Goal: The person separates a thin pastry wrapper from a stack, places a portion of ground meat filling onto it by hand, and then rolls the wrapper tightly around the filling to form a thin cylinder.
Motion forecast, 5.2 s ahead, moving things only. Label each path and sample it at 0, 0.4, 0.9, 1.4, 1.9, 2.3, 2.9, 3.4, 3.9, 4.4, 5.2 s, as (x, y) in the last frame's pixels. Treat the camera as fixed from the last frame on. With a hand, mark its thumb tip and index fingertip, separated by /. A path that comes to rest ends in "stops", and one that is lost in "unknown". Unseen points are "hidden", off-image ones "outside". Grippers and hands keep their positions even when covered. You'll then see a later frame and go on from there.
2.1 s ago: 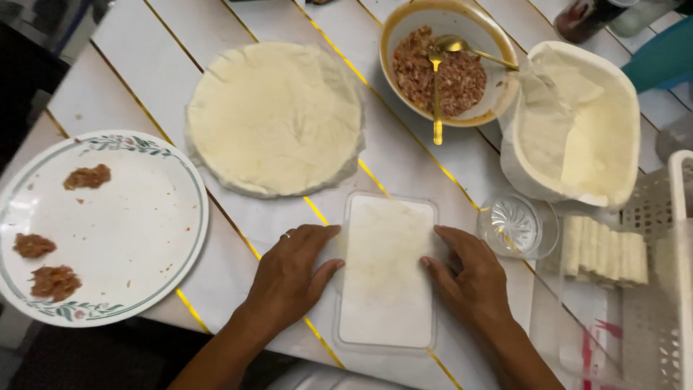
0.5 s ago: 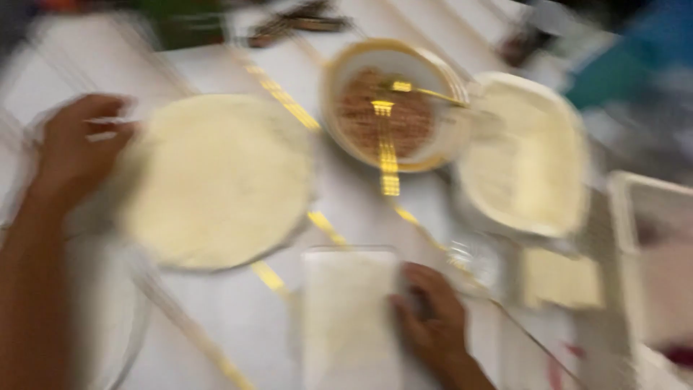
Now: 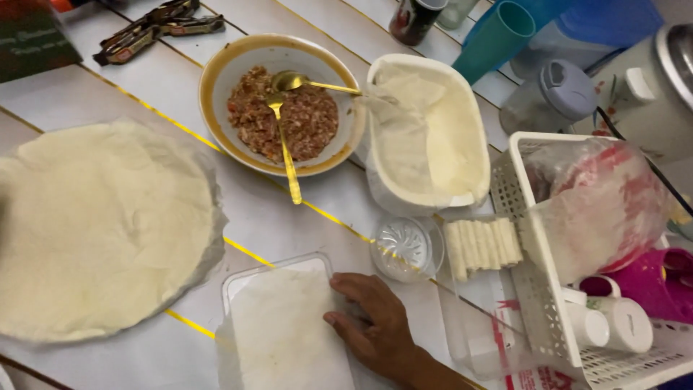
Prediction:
thin translucent pastry wrapper: (281, 330) (281, 330) (281, 330) (281, 330) (281, 330) (281, 330) (291, 339) (299, 346) (303, 358) (309, 356) (270, 356)
right hand: (327, 314)/(335, 283) (328, 317)/(333, 287) (327, 317)/(334, 288) (324, 316)/(330, 287) (351, 296)/(353, 272) (346, 305)/(348, 280) (346, 346)/(350, 316) outside outside (332, 367)/(322, 353) (306, 380)/(303, 320)

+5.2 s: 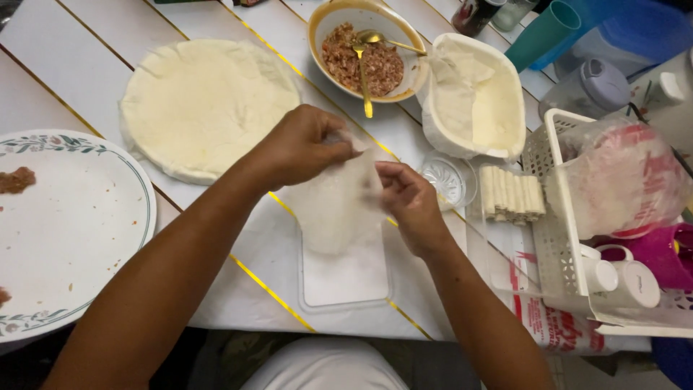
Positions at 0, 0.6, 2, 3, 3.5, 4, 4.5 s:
thin translucent pastry wrapper: (337, 203) (330, 190) (334, 134) (325, 146) (316, 143) (350, 196) (335, 248)
left hand: (350, 155)/(352, 158) (340, 144)/(339, 149) (348, 83)/(338, 103) (329, 99)/(317, 116) (316, 94)/(301, 122) (362, 159)/(357, 174) (349, 204)/(347, 205)
right hand: (375, 191)/(373, 165) (360, 172)/(359, 164) (341, 205)/(337, 195) (333, 212)/(326, 217) (330, 269)/(330, 275) (418, 334)/(412, 287) (367, 240)/(362, 226)

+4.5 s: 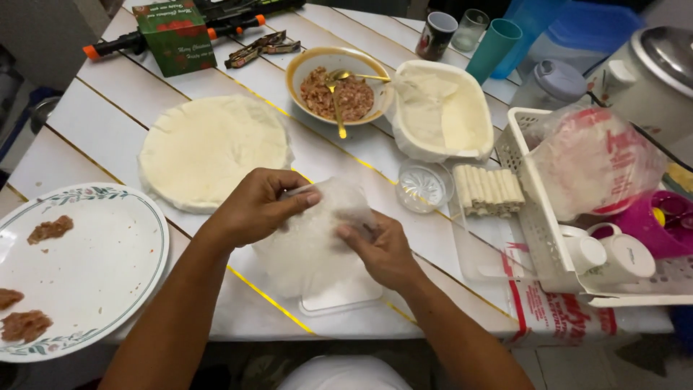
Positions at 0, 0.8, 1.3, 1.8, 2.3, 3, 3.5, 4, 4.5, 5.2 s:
thin translucent pastry wrapper: (312, 241) (327, 238) (327, 249) (330, 247) (334, 247) (339, 239) (322, 248) stops
white plate with floral rim: (70, 271) (70, 271) (70, 271) (70, 271) (70, 271) (70, 271) (70, 271) (70, 271) (70, 271) (82, 259)
left hand: (316, 200)/(317, 202) (310, 202)/(311, 205) (322, 210)/(321, 215) (326, 204)/(325, 204) (329, 199)/(329, 198) (303, 229)/(304, 215) (271, 278)/(272, 267) (264, 290)/(265, 277) (121, 329)/(125, 324) (49, 330)/(8, 329)
right hand: (338, 230)/(334, 221) (346, 231)/(346, 215) (349, 239)/(346, 229) (358, 235)/(359, 227) (365, 248)/(377, 217) (399, 266)/(401, 262) (384, 279)/(390, 268) (395, 274)/(400, 255) (320, 265)/(321, 232) (249, 288)/(243, 267)

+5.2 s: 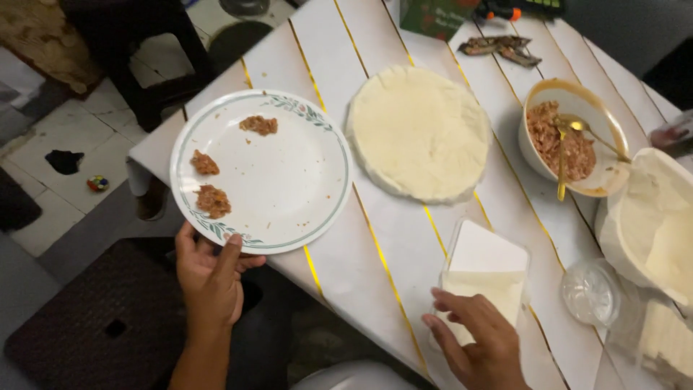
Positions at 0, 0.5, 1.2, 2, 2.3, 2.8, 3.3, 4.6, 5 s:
white plate with floral rim: (261, 171) (267, 189) (279, 202) (256, 192) stops
portion of ground meat filling: (259, 126) (259, 126) (259, 149) (395, 240) (522, 318) (500, 313) (483, 316) (475, 324) (482, 324)
left hand: (235, 236)/(201, 211) (234, 255)/(201, 229) (235, 261)/(208, 233) (253, 308)/(237, 277) (323, 320)/(309, 293) (416, 343)/(414, 321) (496, 333)/(510, 301) (490, 330)/(489, 326) (493, 338)/(497, 327)
right hand: (427, 317)/(435, 295) (324, 206)/(329, 178) (258, 152)/(257, 144) (416, 240)/(407, 232) (549, 328)/(542, 314) (534, 327)/(528, 317) (503, 338)/(516, 310) (506, 338)/(508, 334) (511, 347)/(525, 323)

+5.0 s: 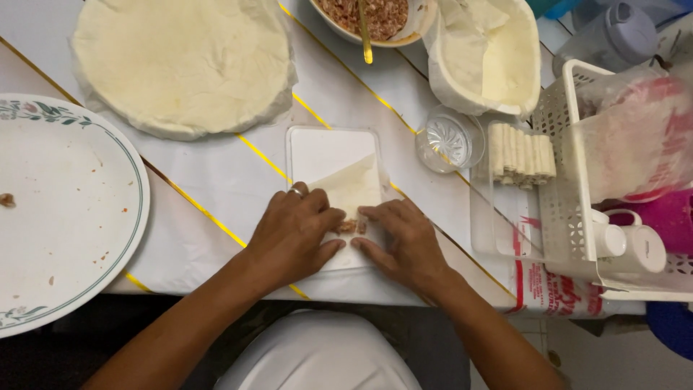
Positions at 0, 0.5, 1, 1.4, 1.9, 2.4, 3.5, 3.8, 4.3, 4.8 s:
portion of ground meat filling: (350, 226) (350, 227) (348, 227) (348, 226) (345, 228) (341, 227) stops
left hand: (336, 240)/(338, 227) (339, 232)/(339, 230) (333, 231)/(337, 226) (326, 236)/(331, 226) (317, 239)/(328, 219) outside (140, 223)/(148, 203) (315, 227)/(324, 225) (323, 226)/(334, 220) (322, 228)/(330, 215)
right hand: (357, 239)/(361, 211) (366, 233)/(356, 219) (349, 237)/(352, 215) (348, 240)/(350, 218) (342, 237)/(343, 217) (326, 237)/(323, 214) (390, 219)/(388, 202) (352, 237)/(353, 223) (342, 233)/(341, 224) (343, 235)/(343, 213)

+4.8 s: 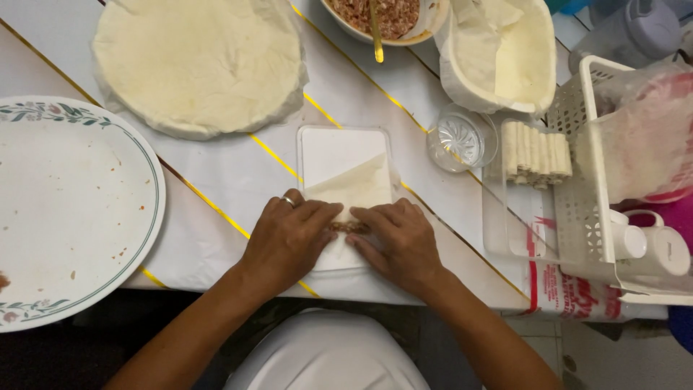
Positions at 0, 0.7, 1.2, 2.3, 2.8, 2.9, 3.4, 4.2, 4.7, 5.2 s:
thin translucent pastry wrapper: (353, 198) (353, 198) (353, 198) (353, 198) (353, 198) (353, 198) (347, 212) (350, 205) (349, 203) (345, 195)
left hand: (331, 227)/(339, 214) (336, 229)/(342, 223) (332, 227)/(335, 221) (348, 234)/(348, 226) (304, 187)/(309, 156) (304, 179)/(311, 147) (303, 194)/(318, 158) (320, 193)/(331, 152) (315, 169)/(323, 138) (306, 147)/(310, 124)
right hand: (352, 234)/(352, 213) (356, 232)/(349, 223) (355, 231)/(350, 222) (364, 238)/(367, 214) (412, 197)/(412, 176) (405, 185)/(405, 161) (377, 173)/(371, 147) (374, 160)/(352, 148) (360, 147)/(357, 136) (340, 149)/(345, 120)

